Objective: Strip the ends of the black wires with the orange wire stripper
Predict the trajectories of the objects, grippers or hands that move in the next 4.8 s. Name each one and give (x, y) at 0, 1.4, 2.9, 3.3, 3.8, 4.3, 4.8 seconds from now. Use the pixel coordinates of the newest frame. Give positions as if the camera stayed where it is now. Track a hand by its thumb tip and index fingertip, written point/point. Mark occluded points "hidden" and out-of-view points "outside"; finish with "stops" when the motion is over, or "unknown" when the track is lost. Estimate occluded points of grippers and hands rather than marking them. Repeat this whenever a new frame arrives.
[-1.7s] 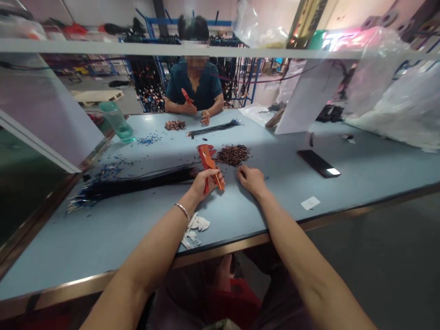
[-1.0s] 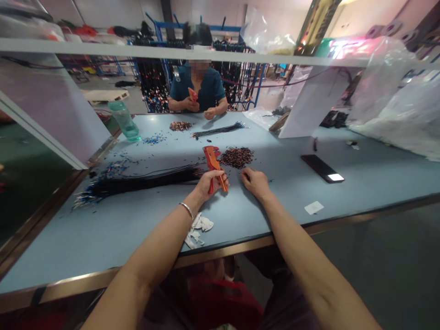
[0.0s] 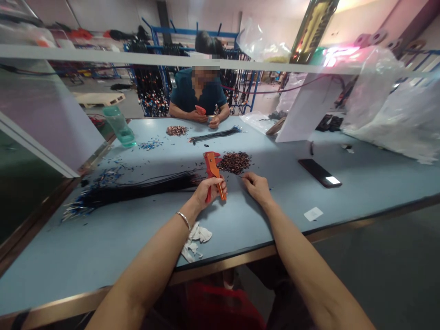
single thin black wire: (244, 178) (244, 178) (275, 200) (273, 197) (272, 196) (244, 181) (269, 190)
right hand: (244, 178)/(241, 179) (244, 179)/(241, 179) (245, 188)/(247, 189) (245, 184)/(246, 185) (244, 182)/(245, 183) (243, 180)/(242, 181) (243, 181)/(240, 181)

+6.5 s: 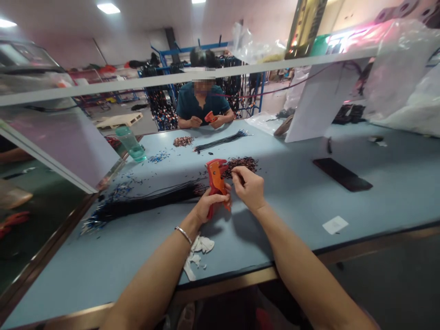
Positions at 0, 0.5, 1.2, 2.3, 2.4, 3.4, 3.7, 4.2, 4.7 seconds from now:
single thin black wire: (236, 176) (226, 183) (237, 176) (236, 171) stops
left hand: (226, 197)/(230, 189) (221, 194)/(224, 187) (227, 201)/(230, 192) (227, 204)/(234, 199) (227, 204)/(232, 200) (228, 203)/(225, 203) stops
right hand: (235, 173)/(231, 173) (225, 182)/(223, 183) (235, 173)/(231, 174) (238, 169)/(233, 170) stops

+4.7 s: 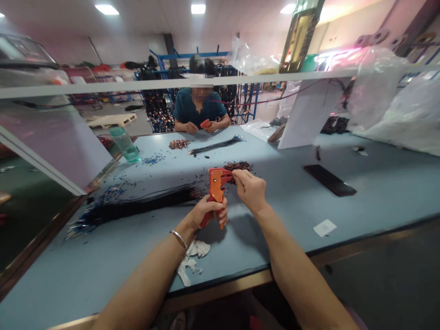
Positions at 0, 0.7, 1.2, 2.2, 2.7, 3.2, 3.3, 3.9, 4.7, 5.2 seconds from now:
orange and red wire stripper: (217, 191) (217, 191) (214, 189) (217, 186) (229, 195) (228, 193) (227, 192) (228, 193) (228, 193) (224, 189)
single thin black wire: (234, 175) (234, 176) (235, 177) (229, 184) (246, 207) (247, 207) (247, 206) (248, 207) (247, 210) (244, 210)
left hand: (224, 206)/(223, 207) (226, 202)/(220, 209) (223, 202)/(219, 207) (219, 200)/(217, 195) (220, 202)/(220, 194) (221, 200)/(219, 193) (220, 200)/(219, 193) (220, 203)/(220, 195) (221, 204)/(219, 202) (220, 202)/(219, 202)
right hand: (235, 175)/(230, 174) (235, 177)/(230, 175) (236, 176)/(233, 176) (228, 182)/(228, 186) (230, 189)/(230, 187) (225, 193)/(224, 191) (225, 193)/(225, 191) (226, 193)/(226, 193) (228, 196)/(233, 198) (223, 200)/(219, 194)

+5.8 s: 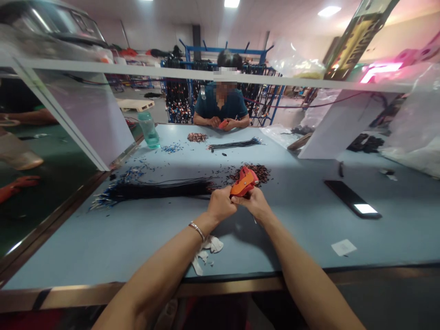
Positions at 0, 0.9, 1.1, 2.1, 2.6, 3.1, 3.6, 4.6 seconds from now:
single thin black wire: (256, 218) (256, 220) (257, 220) (261, 213) (258, 208) (253, 192) (257, 187) (254, 186)
left hand: (234, 198)/(235, 196) (235, 199)/(234, 194) (236, 200)/(235, 194) (240, 206)/(250, 201) (244, 205)/(247, 196) (244, 202)/(244, 194) (245, 203)/(245, 192) (248, 206)/(246, 200)
right hand: (230, 198)/(234, 193) (231, 201)/(233, 193) (231, 201)/(233, 191) (240, 192)/(240, 194) (244, 186)/(241, 182) (248, 182)/(246, 182) (255, 180)/(252, 183) (253, 181)/(251, 182)

